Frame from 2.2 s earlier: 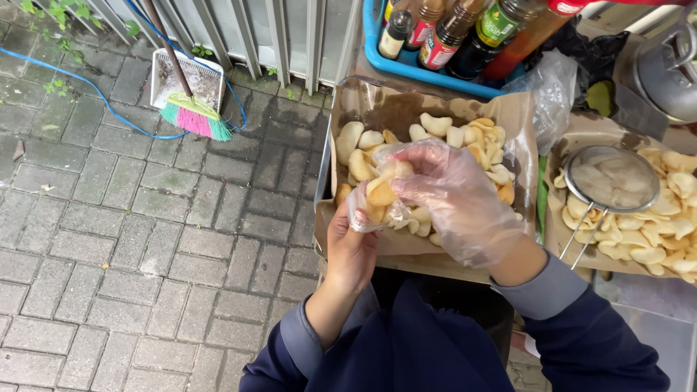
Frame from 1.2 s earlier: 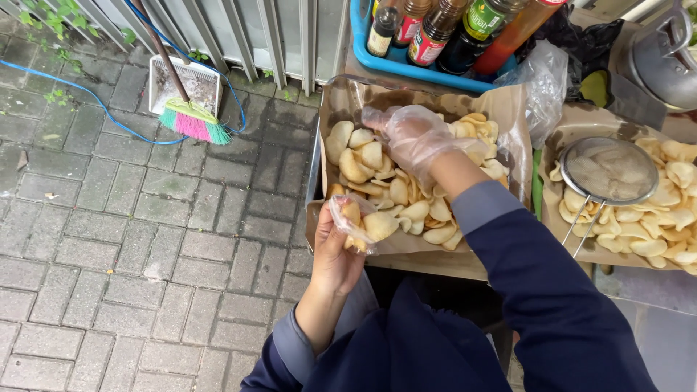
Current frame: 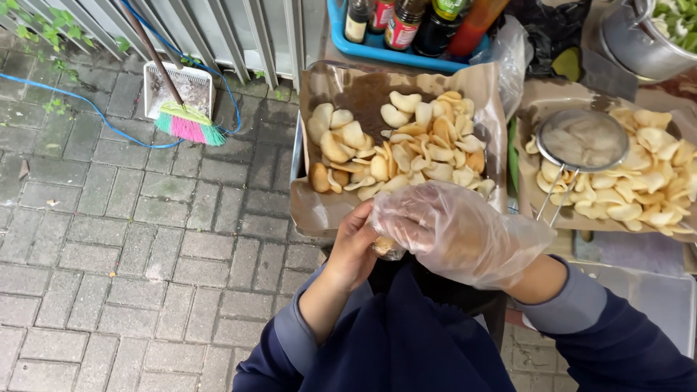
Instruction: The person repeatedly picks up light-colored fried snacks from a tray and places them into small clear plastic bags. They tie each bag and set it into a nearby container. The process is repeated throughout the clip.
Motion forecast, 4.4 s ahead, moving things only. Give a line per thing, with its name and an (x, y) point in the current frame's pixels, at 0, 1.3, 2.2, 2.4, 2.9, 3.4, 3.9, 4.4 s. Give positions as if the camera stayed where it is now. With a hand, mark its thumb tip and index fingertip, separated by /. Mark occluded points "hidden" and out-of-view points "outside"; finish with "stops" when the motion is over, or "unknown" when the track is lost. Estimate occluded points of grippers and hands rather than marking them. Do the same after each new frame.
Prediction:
small clear plastic bag of fried snacks: (386, 240) (458, 266) (496, 288) (499, 281) (507, 263) (484, 281) (496, 283) (469, 319)
left hand: (383, 218)/(391, 199) (468, 245)/(470, 240) (497, 274)/(502, 239) (482, 272)/(479, 256) (480, 253)/(476, 244) (534, 300)/(520, 294) (509, 253)/(499, 275) (488, 338)/(469, 331)
right hand: (446, 248)/(439, 239) (511, 276)/(513, 255) (516, 270)/(513, 256) (546, 250)/(542, 249) (549, 248)/(549, 244) (501, 257)/(493, 236) (555, 234)/(585, 209) (495, 318)/(503, 310)

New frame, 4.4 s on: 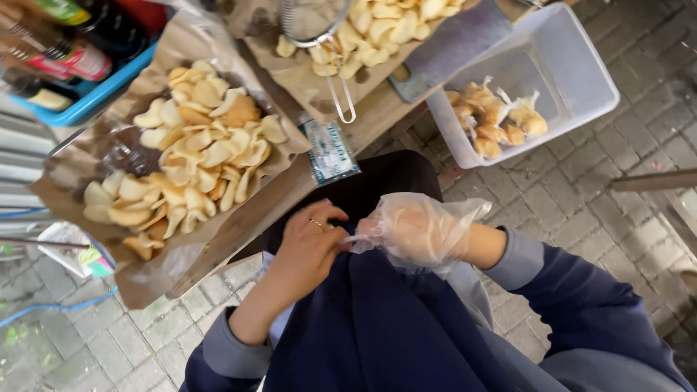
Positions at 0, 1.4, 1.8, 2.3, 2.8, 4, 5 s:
small clear plastic bag of fried snacks: (357, 240) (368, 185) (374, 201) (367, 189) (374, 198) (389, 241) (374, 237)
left hand: (357, 253)/(344, 258) (376, 183)/(373, 183) (381, 197)/(374, 191) (367, 185)/(366, 184) (373, 187)/(372, 188) (383, 225)/(381, 220) (369, 206)/(368, 198)
right hand: (396, 209)/(396, 198) (358, 194)/(359, 194) (377, 197)/(385, 215) (369, 201)/(373, 193) (400, 201)/(408, 198) (381, 224)/(385, 134) (385, 211)/(402, 147)

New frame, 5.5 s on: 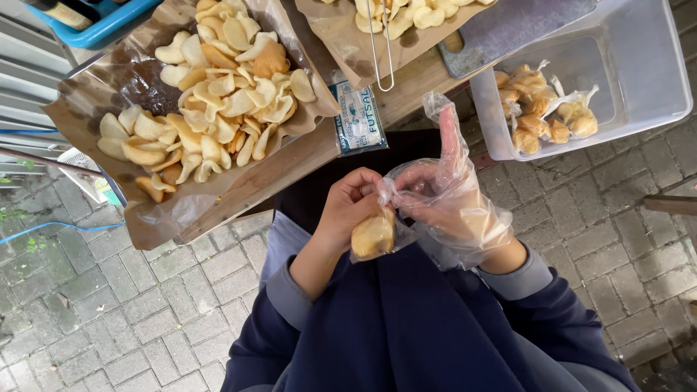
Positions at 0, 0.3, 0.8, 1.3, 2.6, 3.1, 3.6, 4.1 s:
small clear plastic bag of fried snacks: (376, 231) (373, 234) (382, 237) (378, 233) (378, 241) (401, 204) (409, 176) (426, 187)
left hand: (387, 195)/(384, 187) (391, 197)/(389, 195) (385, 207)/(382, 199) (389, 209)/(383, 203) (380, 252)/(376, 254) (416, 224)/(405, 180) (412, 162)/(412, 135) (429, 155)/(439, 155)
right hand: (387, 200)/(432, 107) (386, 204)/(393, 136) (387, 201)/(398, 126) (383, 208)/(383, 191) (388, 231)/(393, 240) (451, 152)/(448, 164) (498, 148)/(492, 147) (443, 189)/(452, 160)

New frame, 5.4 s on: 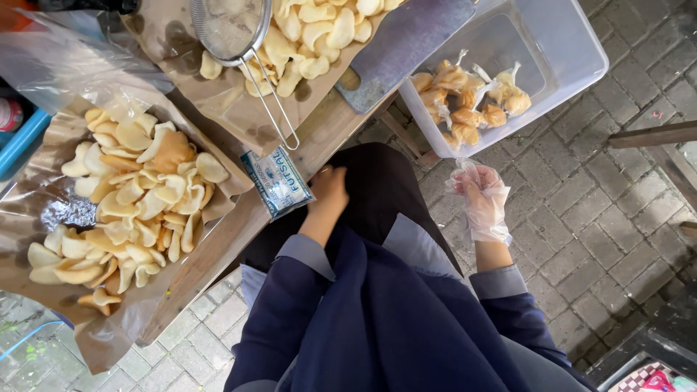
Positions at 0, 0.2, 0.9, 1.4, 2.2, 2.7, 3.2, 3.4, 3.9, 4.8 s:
small clear plastic bag of fried snacks: (429, 143) (437, 132) (457, 134) stops
empty small clear plastic bag: hidden hidden hidden hidden (182, 295) (211, 284) (248, 313) (220, 250) (243, 282) (196, 298)
left hand: (343, 185)/(347, 168) (423, 141)/(436, 123) (90, 127)/(116, 106) (44, 13)/(53, 3) (140, 267)/(137, 260) (167, 276)/(70, 261) (240, 267)/(244, 262) (240, 256)/(214, 284) (282, 295)/(249, 282) (232, 302)/(232, 304)
right hand: (464, 177)/(470, 169) (476, 181)/(483, 173) (479, 146)/(492, 140) (492, 163)/(505, 161) (209, 349)/(205, 203) (261, 279)/(267, 190) (241, 277)/(221, 221) (281, 252)/(272, 286) (262, 274)/(267, 267) (246, 350)/(241, 271)

